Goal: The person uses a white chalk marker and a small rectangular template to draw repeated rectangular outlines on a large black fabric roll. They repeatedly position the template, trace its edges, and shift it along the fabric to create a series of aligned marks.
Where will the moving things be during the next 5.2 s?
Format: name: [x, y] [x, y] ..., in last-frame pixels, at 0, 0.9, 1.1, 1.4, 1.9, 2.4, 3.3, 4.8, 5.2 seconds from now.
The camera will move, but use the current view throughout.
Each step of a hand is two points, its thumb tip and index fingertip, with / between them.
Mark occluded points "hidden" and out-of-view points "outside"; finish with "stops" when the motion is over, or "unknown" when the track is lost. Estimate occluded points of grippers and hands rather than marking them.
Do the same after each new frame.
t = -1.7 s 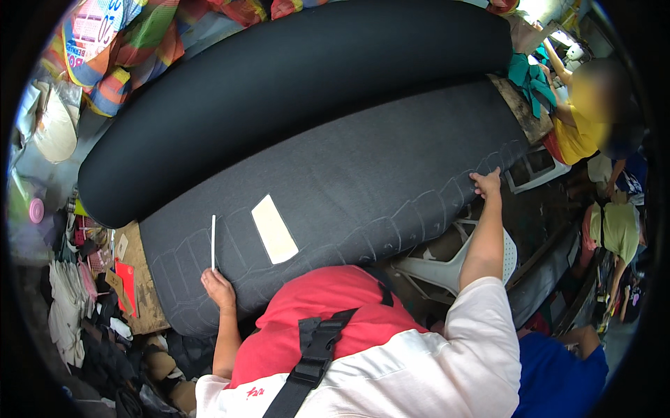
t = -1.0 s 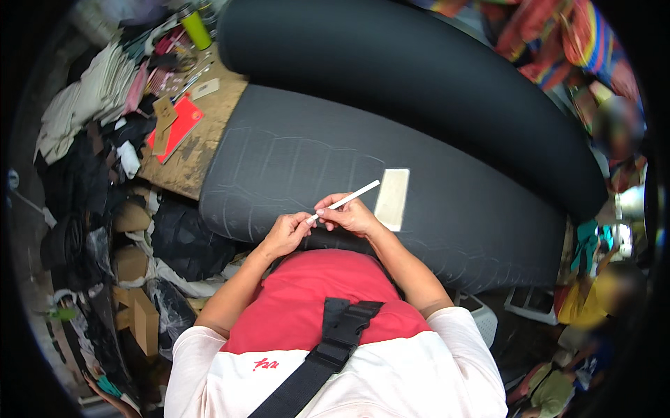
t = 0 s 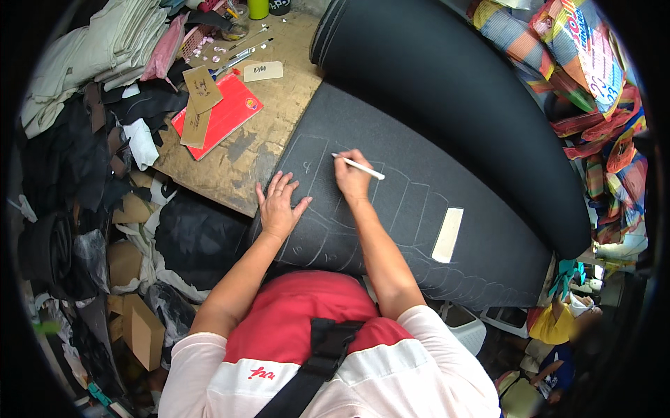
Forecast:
white chalk marker pencil: [359, 166] [394, 192] [401, 207] [422, 206] [441, 218] [461, 217] [499, 230] [482, 235] [449, 217]
right hand: [333, 160]/[334, 159] [379, 180]/[379, 182] [387, 191]/[389, 190] [408, 191]/[409, 192] [431, 204]/[431, 205] [450, 202]/[447, 201] [499, 237]/[495, 228] [483, 244]/[489, 234] [451, 227]/[456, 216]

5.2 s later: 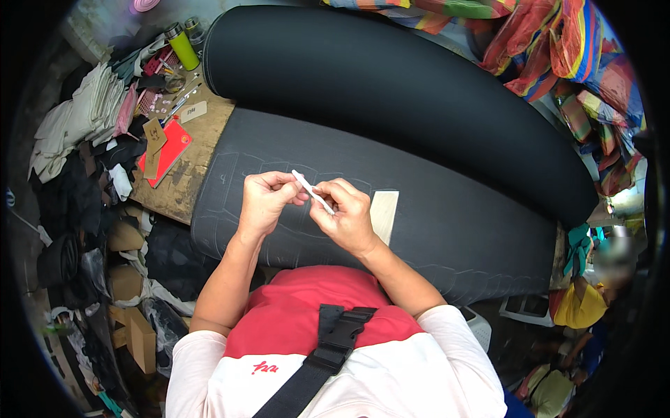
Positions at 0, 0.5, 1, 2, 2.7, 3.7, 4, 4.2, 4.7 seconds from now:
white chalk marker pencil: [313, 192] [268, 165] [266, 156] [298, 173] [289, 182] [379, 159] [404, 178] [405, 182] [399, 184]
thin white paper strip: hidden hidden hidden hidden [273, 157] [275, 144] [164, 96] [161, 87] hidden
left hand: [297, 181]/[301, 179] [258, 161]/[264, 163] [256, 150]/[262, 152] [268, 152]/[271, 161] [263, 158]/[268, 161] [209, 140]/[211, 138] [161, 92]/[160, 93] [156, 87]/[150, 88] [288, 193]/[289, 185]
right hand: [317, 202]/[316, 189] [267, 167]/[266, 157] [263, 156]/[263, 148] [275, 159]/[279, 156] [275, 152]/[273, 147] [386, 139]/[383, 138] [426, 175]/[435, 164] [412, 197]/[411, 180] [409, 189]/[409, 188]

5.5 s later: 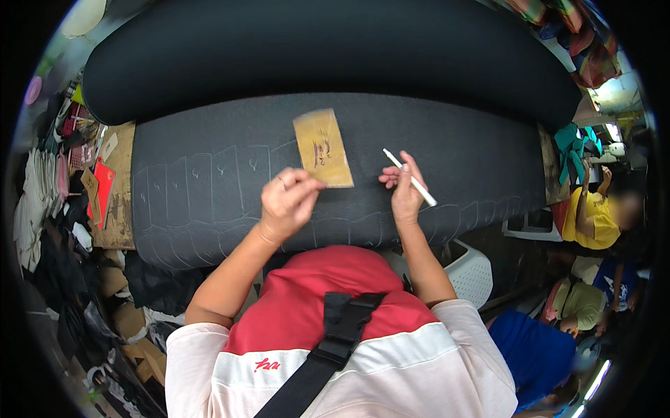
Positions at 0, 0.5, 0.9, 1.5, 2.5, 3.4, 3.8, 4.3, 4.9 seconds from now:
white chalk marker pencil: [409, 177] [340, 187] [361, 154] [347, 173] [416, 167] [388, 132] [390, 230] [388, 202] [400, 185]
rectangular cardboard template: [323, 149] [320, 176] [320, 176] [321, 176] [373, 163] [358, 171] [352, 174] [354, 178] [379, 172]
left hand: [309, 187]/[314, 183] [315, 202]/[305, 162] unknown
right hand: [400, 167]/[393, 157] [326, 201]/[331, 175] [339, 151]/[340, 149] [339, 164]/[342, 165] [393, 166]/[393, 148] [367, 132]/[366, 132] [376, 215]/[376, 210] [364, 188]/[357, 185] [391, 179]/[389, 166]

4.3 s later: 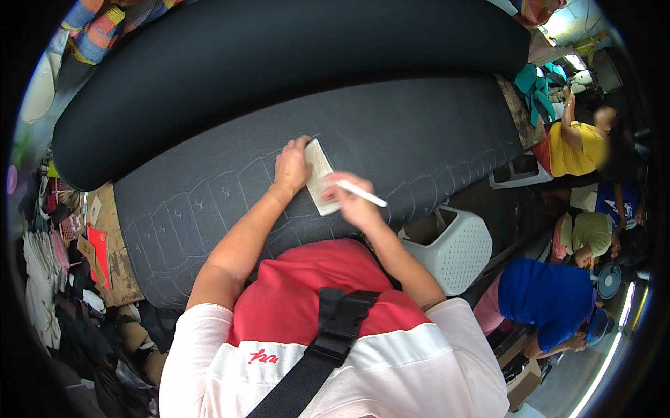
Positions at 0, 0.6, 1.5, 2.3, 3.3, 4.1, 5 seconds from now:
white chalk marker pencil: [358, 191] [369, 171] [363, 123] [394, 189] [382, 159] [384, 115] [429, 149]
rectangular cardboard template: [320, 178] [343, 164] [343, 166] [343, 164] [371, 157] stops
left hand: [318, 170]/[313, 141] [350, 189]/[336, 155] [348, 188]/[333, 157] [341, 178]/[330, 152] [373, 183]/[354, 147] [366, 181]/[353, 145] [364, 176]/[350, 140]
right hand: [332, 184]/[325, 183] [359, 167]/[354, 156] [345, 130]/[343, 128] [383, 186]/[381, 184] [377, 162]/[377, 139] [370, 115]/[369, 115] [412, 146]/[406, 145]

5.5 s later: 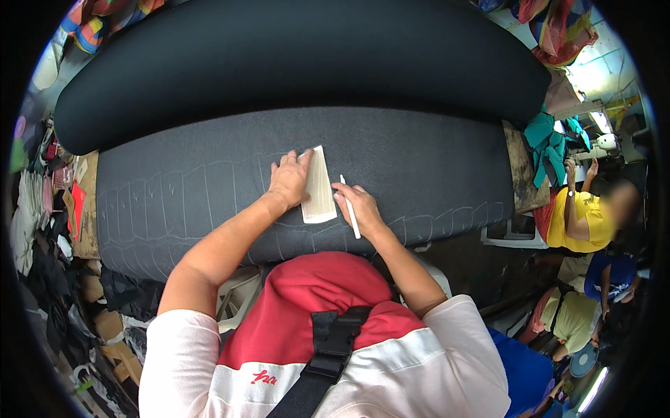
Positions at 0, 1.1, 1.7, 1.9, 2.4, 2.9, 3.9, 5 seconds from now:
white chalk marker pencil: [350, 207] [367, 185] [363, 179] [372, 150] [353, 146] [372, 185] [423, 190] [393, 151]
rectangular cardboard template: [317, 186] [344, 177] [343, 178] [343, 180] [343, 181] [345, 179] [382, 154] [370, 182]
left hand: [306, 191]/[308, 151] [320, 200]/[330, 171] [339, 209]/[333, 164] [339, 209]/[333, 164] [339, 209]/[332, 165] [342, 208]/[333, 164] [362, 166]/[370, 163] [372, 206]/[358, 172]
right hand: [338, 194]/[336, 184] [353, 179]/[360, 166] [357, 171]/[359, 161] [347, 146]/[348, 142] [339, 143]/[340, 141] [360, 174]/[363, 172] [414, 172]/[398, 170] [371, 149]/[369, 149]

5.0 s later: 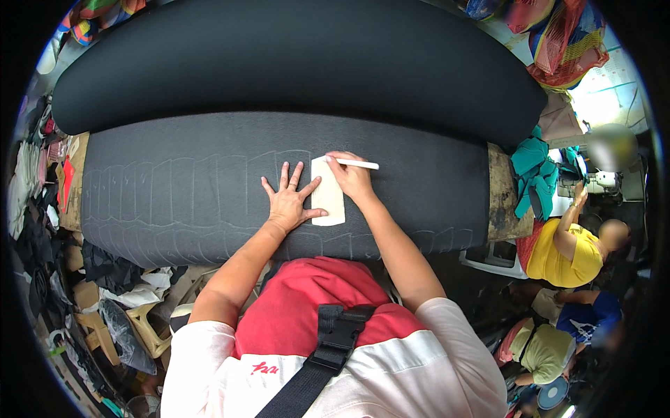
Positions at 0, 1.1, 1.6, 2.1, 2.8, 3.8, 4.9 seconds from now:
white chalk marker pencil: [353, 163] [386, 221] [388, 218] [367, 166] [381, 241] [371, 228] [422, 195]
rectangular cardboard template: [328, 191] [330, 190] [362, 190] [354, 195] [355, 189] [351, 188] [380, 192]
left hand: [326, 216]/[318, 180] [325, 204]/[323, 169] [355, 227]/[361, 194] [346, 221]/[347, 182] [347, 219]/[348, 180] [344, 217]/[344, 180] [372, 220]/[371, 183]
right hand: [328, 159]/[329, 158] [365, 210]/[363, 210] [366, 210]/[372, 196] [352, 160]/[351, 158] [371, 223]/[369, 216] [359, 226]/[359, 224] [408, 182]/[407, 175]

